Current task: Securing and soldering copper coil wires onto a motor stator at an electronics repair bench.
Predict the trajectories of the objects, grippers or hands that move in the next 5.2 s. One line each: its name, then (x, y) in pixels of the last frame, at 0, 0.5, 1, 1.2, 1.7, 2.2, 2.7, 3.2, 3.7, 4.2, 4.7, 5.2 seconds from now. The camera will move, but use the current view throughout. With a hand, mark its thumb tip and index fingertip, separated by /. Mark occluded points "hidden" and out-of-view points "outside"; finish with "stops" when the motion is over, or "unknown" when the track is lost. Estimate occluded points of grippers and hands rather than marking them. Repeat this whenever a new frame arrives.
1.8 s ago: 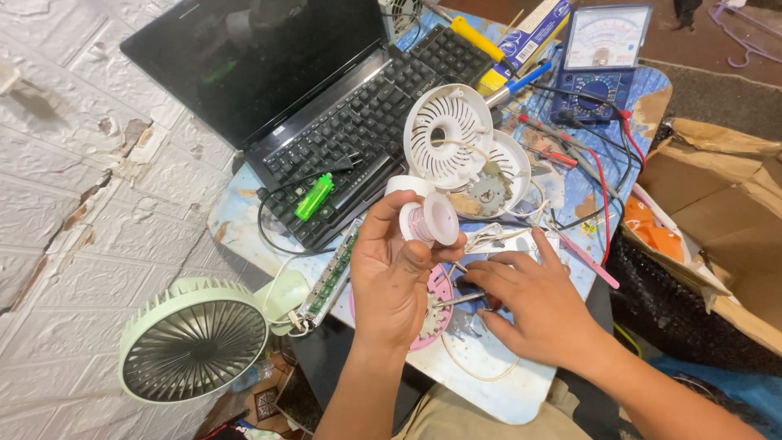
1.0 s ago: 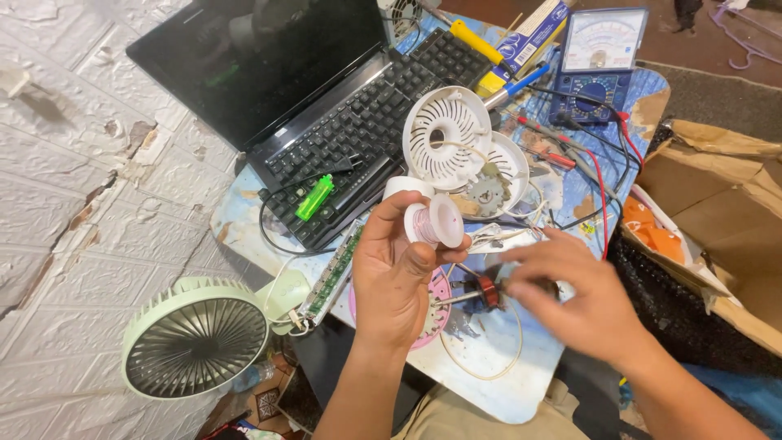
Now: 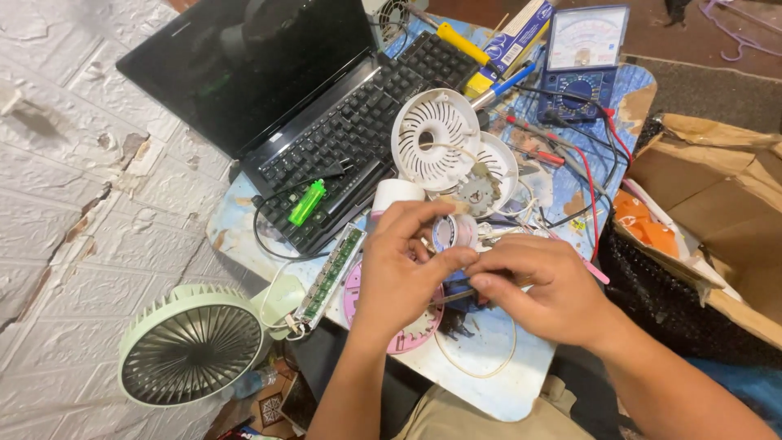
small white plastic spool of thin wire: (455, 235) (476, 277) (446, 245) (442, 239) (477, 284) (468, 296) (470, 297) (473, 295) (444, 249) hidden hidden hidden
left hand: (470, 251)/(457, 209) (479, 305)/(469, 252) (457, 277)/(427, 224) (463, 261)/(430, 216) (491, 312)/(476, 260) (452, 328)/(461, 261) (452, 331)/(463, 261) (454, 324)/(466, 259) (438, 247)/(431, 224) (560, 297)/(524, 262) (519, 295)/(508, 276) (523, 290)/(510, 278)
right hand: (476, 278)/(472, 278) (487, 245)/(480, 246) (478, 274)/(470, 287) (481, 294)/(466, 294) (490, 266)/(482, 263) (526, 315)/(505, 252) (531, 304)/(514, 263) (543, 311)/(531, 247) (544, 290)/(544, 241) (562, 289)/(569, 261) (551, 278)/(560, 248) (564, 314)/(586, 285)

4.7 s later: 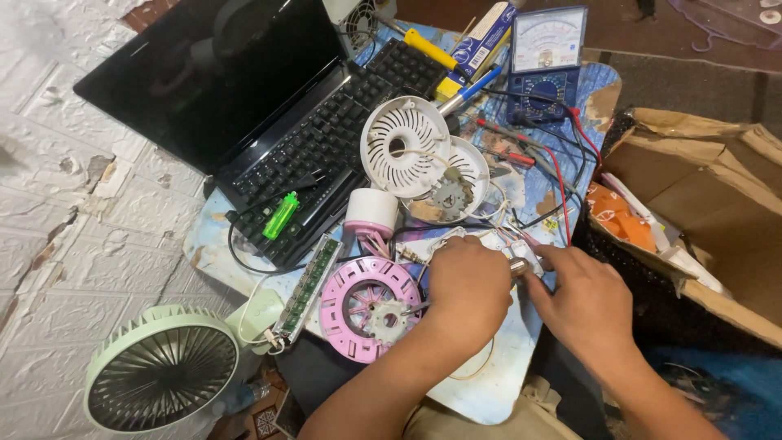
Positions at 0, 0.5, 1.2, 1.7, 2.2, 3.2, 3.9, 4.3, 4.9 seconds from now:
small white plastic spool of thin wire: hidden hidden hidden hidden hidden (416, 283) (403, 247) (410, 270) (431, 292)
left hand: (499, 294)/(488, 276) (501, 290)/(488, 278) (513, 300)/(485, 281) (509, 297)/(484, 279) (523, 312)/(480, 277) (414, 290)/(424, 241) (413, 269)/(393, 227) (420, 285)/(406, 243) (420, 314)/(427, 260)
right hand: (528, 276)/(536, 246) (543, 311)/(563, 281) (516, 313)/(534, 293) (514, 314)/(528, 294) (502, 319)/(530, 288) (465, 267)/(437, 225) (427, 284)/(418, 277) (435, 288)/(430, 288) (453, 274)/(436, 272)

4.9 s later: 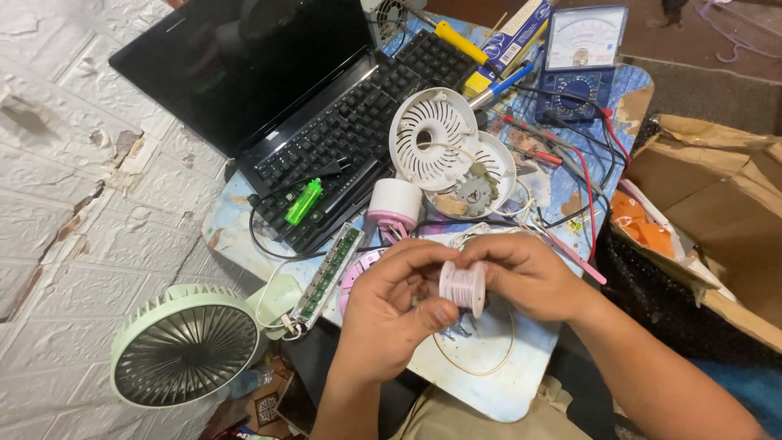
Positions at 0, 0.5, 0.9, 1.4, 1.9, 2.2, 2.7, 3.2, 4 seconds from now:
small white plastic spool of thin wire: (462, 286) (453, 258) (476, 292) (442, 237) (470, 293) (449, 261) (467, 283) (445, 238) (442, 242)
left hand: (452, 307)/(457, 255) (459, 275)/(442, 233) (471, 307)/(470, 261) (450, 256)/(425, 216) (466, 311)/(464, 261) (448, 289)/(433, 235) (475, 303)/(465, 259) (455, 257)/(429, 218) (453, 264)/(425, 224)
right hand: (478, 270)/(459, 268) (478, 287)/(472, 290) (486, 254)/(476, 261) (480, 297)/(466, 301) (480, 256)/(470, 262) (469, 284)/(463, 291) (491, 260)/(482, 265) (477, 294)/(464, 300) (467, 285)/(464, 296)

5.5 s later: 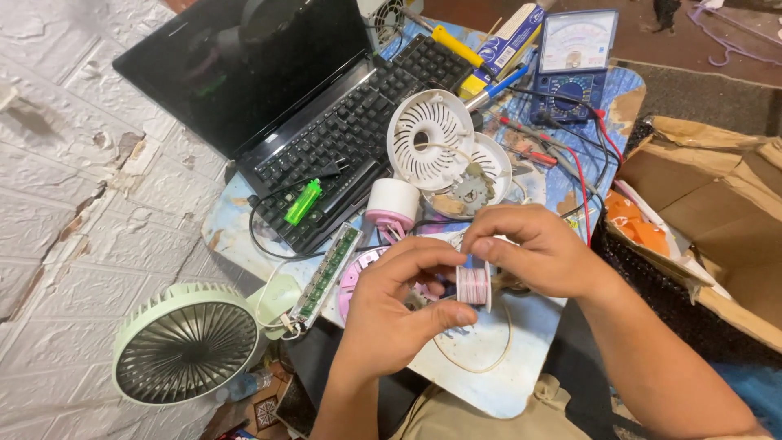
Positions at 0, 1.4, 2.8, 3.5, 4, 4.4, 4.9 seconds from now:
small white plastic spool of thin wire: (474, 285) (469, 263) (456, 247) (436, 230) (463, 264) (457, 253) (443, 241)
left hand: (476, 312)/(463, 261) (477, 287)/(455, 245) (469, 266)/(440, 229) (447, 250)/(416, 212) (468, 294)/(447, 240) (468, 275)/(441, 234) (450, 263)/(425, 224)
right hand: (474, 242)/(465, 255) (480, 246)/(469, 256) (475, 278)/(470, 293) (468, 278)/(465, 292) (469, 257)/(461, 271) (479, 262)/(473, 274) (469, 283)/(461, 295)

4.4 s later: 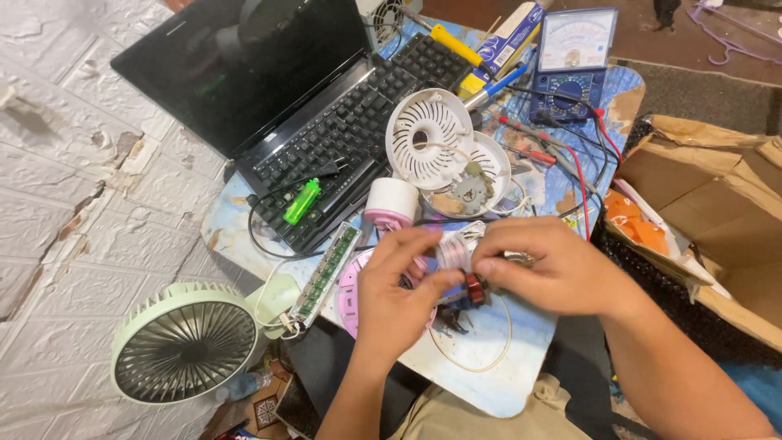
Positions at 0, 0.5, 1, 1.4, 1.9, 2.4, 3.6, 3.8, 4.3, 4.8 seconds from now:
small white plastic spool of thin wire: (455, 253) (441, 241) (472, 282) (446, 248) (451, 248) (470, 283) (449, 247) (466, 277) (447, 248) (454, 251)
left hand: (466, 275)/(439, 233) (448, 263)/(422, 224) (472, 307)/(458, 258) (453, 269)/(434, 230) (458, 274)/(434, 231) (470, 304)/(461, 262) (461, 268)/(435, 228) (469, 298)/(458, 256) (454, 268)/(436, 233) (461, 274)/(439, 234)
right hand: (477, 262)/(471, 274) (467, 283)/(460, 295) (475, 250)/(465, 260) (481, 282)/(475, 296) (467, 280)/(474, 294) (478, 244)/(467, 252) (472, 270)/(467, 288) (481, 246)/(475, 256) (478, 276)/(474, 293) (469, 279)/(468, 290)

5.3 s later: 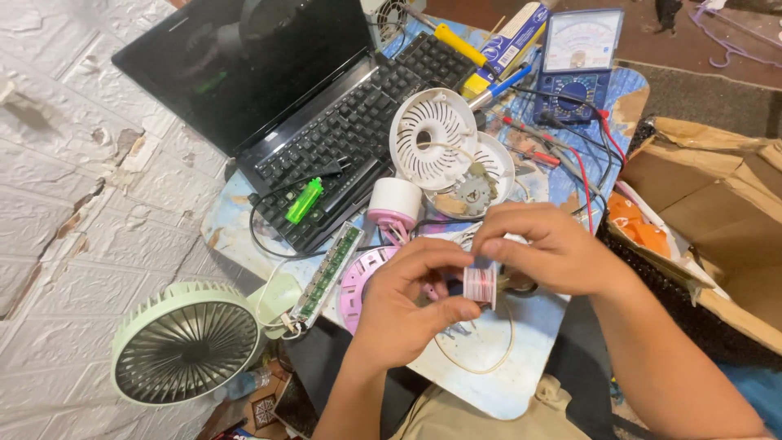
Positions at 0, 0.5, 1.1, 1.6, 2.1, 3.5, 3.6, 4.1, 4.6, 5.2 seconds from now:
small white plastic spool of thin wire: (480, 285) (461, 262) (455, 252) (460, 256) (474, 279) (471, 276) (456, 256) (472, 284) (454, 250) (449, 241)
left hand: (478, 305)/(468, 262) (468, 283)/(455, 247) (468, 273)/(442, 233) (468, 278)/(445, 236) (477, 301)/(464, 258) (472, 298)/(461, 255) (461, 278)/(443, 239) (471, 302)/(465, 262) (465, 269)/(442, 232) (459, 261)/(433, 228)
right hand: (485, 245)/(475, 256) (487, 266)/(483, 278) (481, 272)/(469, 287) (472, 283)/(457, 285) (477, 247)/(466, 260) (480, 249)/(472, 262) (472, 275)/(459, 280) (479, 247)/(473, 259) (485, 268)/(469, 278) (475, 277)/(466, 293)

